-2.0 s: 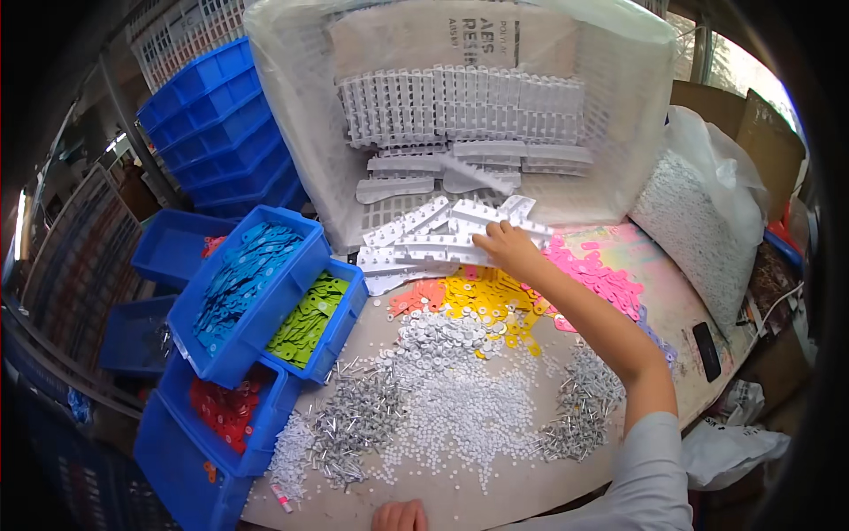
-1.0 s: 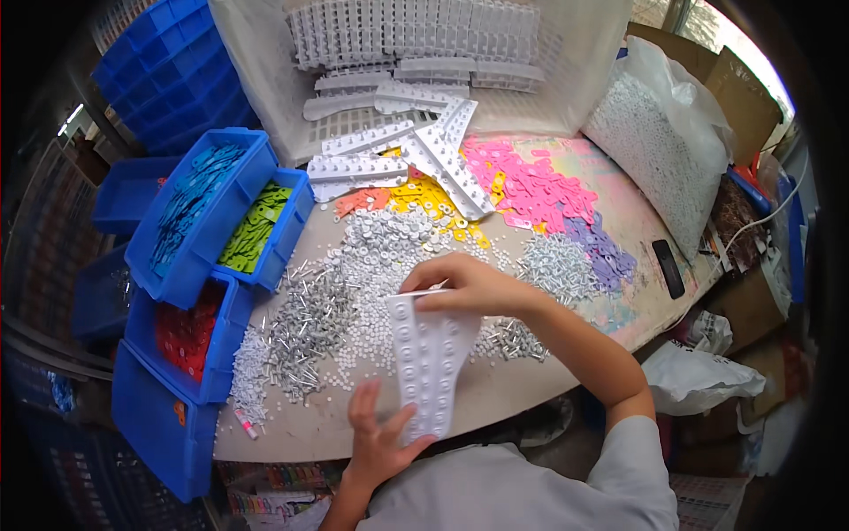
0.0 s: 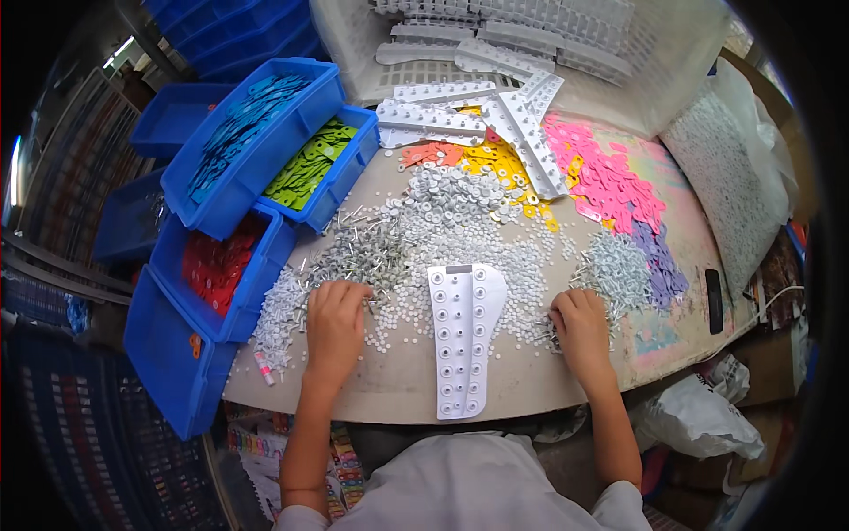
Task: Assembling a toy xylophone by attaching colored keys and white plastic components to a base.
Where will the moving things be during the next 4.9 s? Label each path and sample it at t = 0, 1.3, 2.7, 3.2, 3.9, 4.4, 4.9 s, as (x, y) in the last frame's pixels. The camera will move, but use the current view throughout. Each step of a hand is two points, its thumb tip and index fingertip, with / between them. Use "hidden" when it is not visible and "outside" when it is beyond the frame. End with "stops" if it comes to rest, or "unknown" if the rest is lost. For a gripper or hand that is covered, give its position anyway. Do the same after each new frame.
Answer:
left hand: (360, 304)/(368, 298) (370, 319)/(371, 311) (417, 297)/(412, 291) (366, 308)/(364, 303) (445, 337)/(440, 328) (466, 331)/(464, 327) (465, 339)/(462, 331)
right hand: (555, 314)/(558, 310) (462, 275)/(461, 268) (578, 299)/(578, 293) (482, 320)/(478, 305) (551, 305)/(560, 287) (564, 311)/(565, 302) (527, 326)/(532, 322)

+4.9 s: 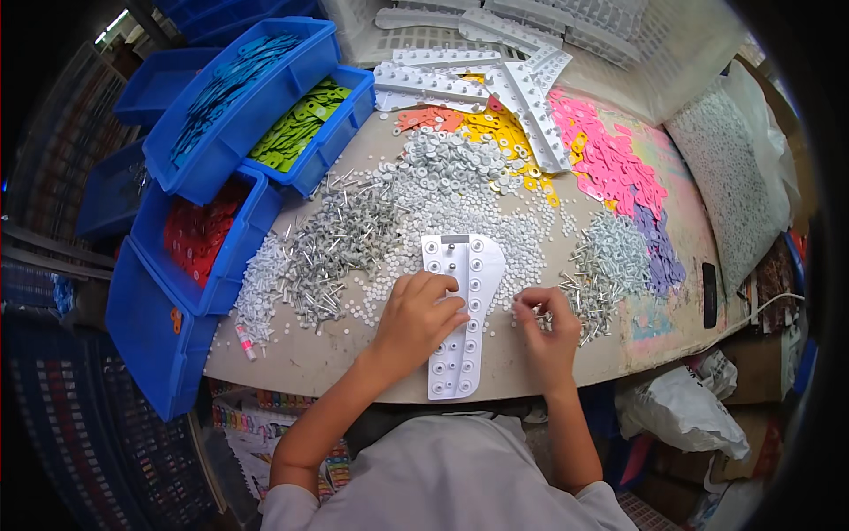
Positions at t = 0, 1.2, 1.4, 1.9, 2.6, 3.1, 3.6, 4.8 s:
left hand: (459, 315)/(455, 306) (345, 291)/(345, 281) (385, 310)/(388, 297) (453, 349)/(457, 338) (313, 306)/(309, 300) (345, 301)/(342, 299) (442, 392)/(448, 384) (434, 251)/(432, 234)
right hand: (523, 303)/(528, 300) (546, 317)/(549, 305) (548, 312)/(551, 302) (505, 345)/(508, 338) (461, 372)/(459, 366) (484, 348)/(477, 335) (478, 350)/(472, 337) (475, 255)/(479, 223)

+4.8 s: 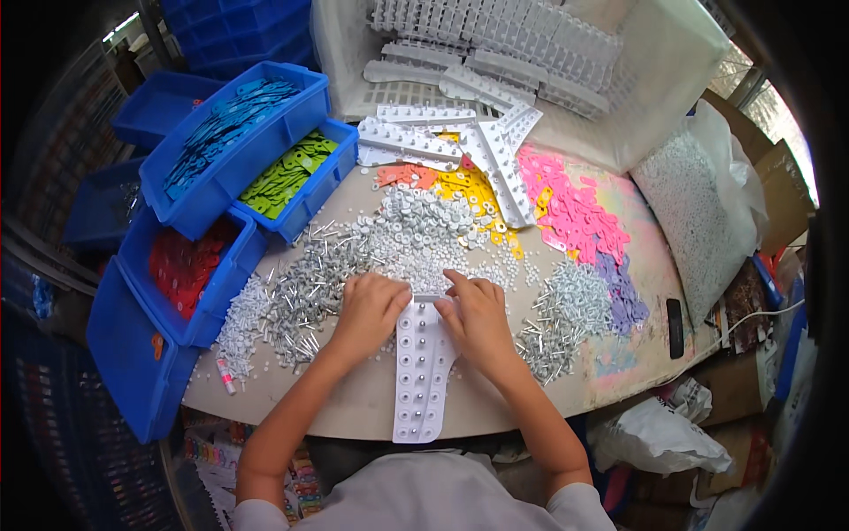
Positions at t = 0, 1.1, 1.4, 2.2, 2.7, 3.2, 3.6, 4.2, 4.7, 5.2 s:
left hand: (405, 299)/(403, 283) (410, 304)/(412, 299) (408, 305)/(408, 299) (398, 239)/(398, 234) (408, 240)/(403, 234) (410, 305)/(410, 298) (411, 322)/(407, 317) (409, 323)/(406, 317) (409, 239)/(405, 236) (408, 301)/(403, 293)
right hand: (442, 303)/(447, 273) (458, 302)/(459, 295) (452, 304)/(453, 299) (452, 312)/(447, 298) (452, 302)/(453, 296) (476, 240)/(482, 235) (462, 303)/(461, 299) (450, 322)/(450, 317) (480, 295)/(479, 290) (476, 241)/(482, 239)

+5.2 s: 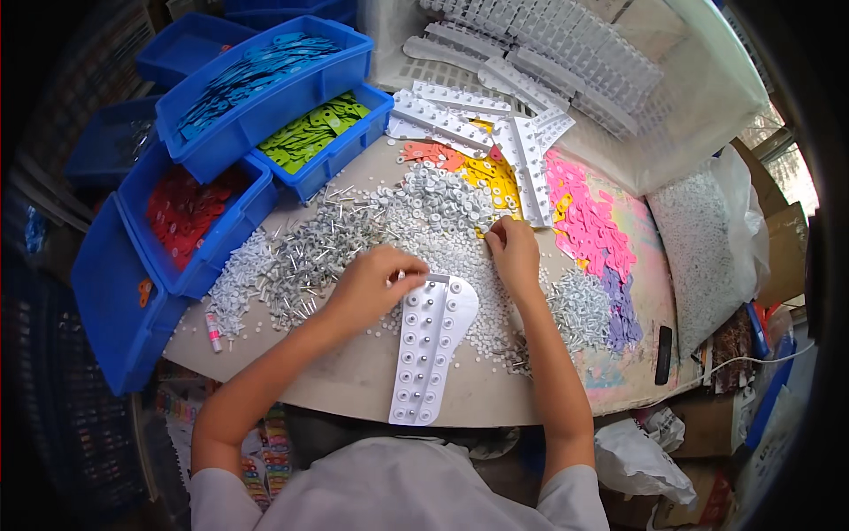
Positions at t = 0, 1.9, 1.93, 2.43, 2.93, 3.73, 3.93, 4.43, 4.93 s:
left hand: (418, 282)/(414, 273) (409, 331)/(411, 324) (409, 331)/(410, 324) (392, 267)/(395, 262) (418, 210)/(417, 209) (407, 349)/(409, 342) (411, 346)/(411, 338) (409, 344)/(409, 340) (399, 225)/(399, 220)
right hand: (491, 234)/(498, 233) (503, 231)/(506, 227) (500, 229)/(504, 225) (518, 257)/(518, 252) (469, 348)/(467, 342) (447, 347)/(454, 343) (448, 349)/(456, 344) (464, 332)/(468, 329) (475, 234)/(479, 229)

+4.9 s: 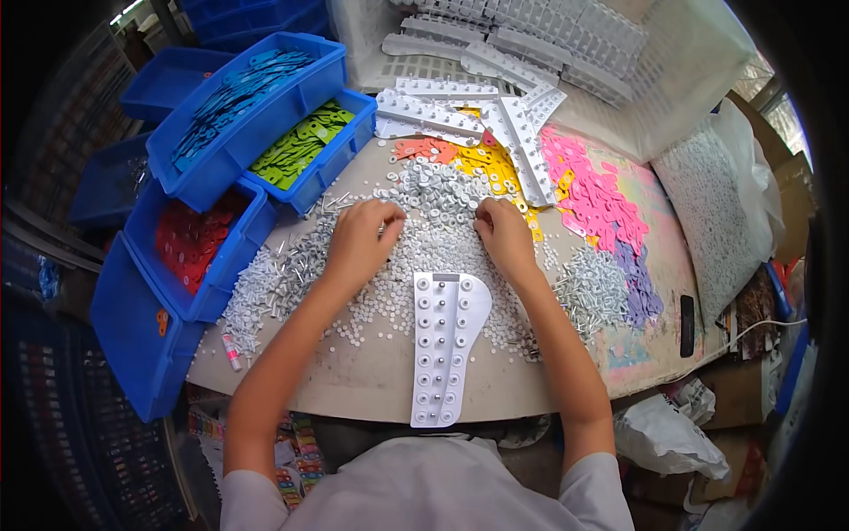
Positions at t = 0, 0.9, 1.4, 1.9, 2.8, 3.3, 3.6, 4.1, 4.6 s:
left hand: (399, 225)/(398, 219) (367, 267)/(370, 257) (388, 336)/(395, 326) (424, 360)/(427, 352) (408, 203)/(411, 201) (408, 247)/(407, 241) (385, 326)/(381, 322) (414, 380)/(419, 373) (425, 377)/(421, 371)
right hand: (479, 223)/(482, 217) (464, 363)/(464, 357) (461, 359)/(464, 354) (460, 361)/(463, 354) (491, 325)/(492, 317) (498, 216)/(500, 210) (494, 304)/(495, 294) (459, 379)/(460, 371) (456, 385)/(452, 374)

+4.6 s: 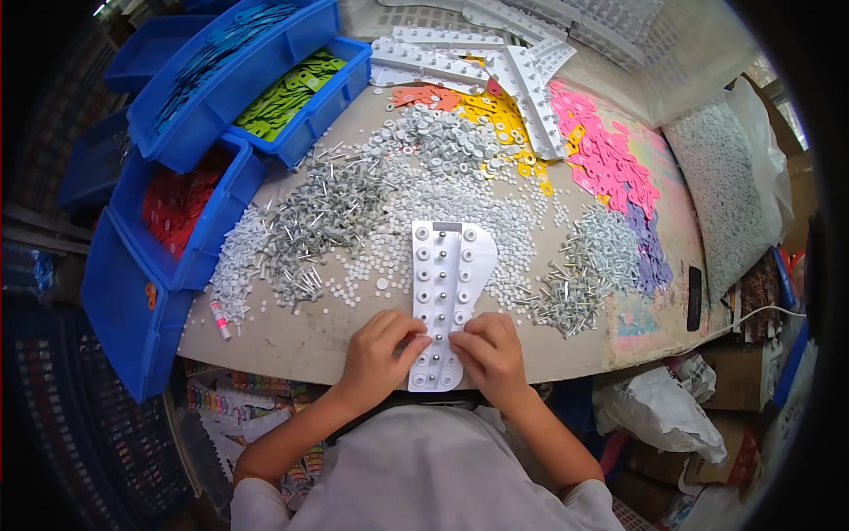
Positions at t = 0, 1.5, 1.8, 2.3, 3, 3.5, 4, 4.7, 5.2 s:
left hand: (426, 341)/(422, 335) (417, 370)/(423, 362) (422, 361)/(422, 353) (423, 364)/(428, 353) (425, 364)/(433, 355) (379, 165)/(378, 160) (377, 151)/(370, 148) (424, 384)/(428, 375) (423, 379)/(425, 370)
right hand: (459, 350)/(456, 337) (467, 364)/(465, 355) (455, 362)/(454, 357) (457, 356)/(460, 350) (452, 360)/(457, 352) (515, 289)/(513, 282) (497, 168)/(499, 161) (474, 362)/(474, 354) (454, 378)/(456, 369)

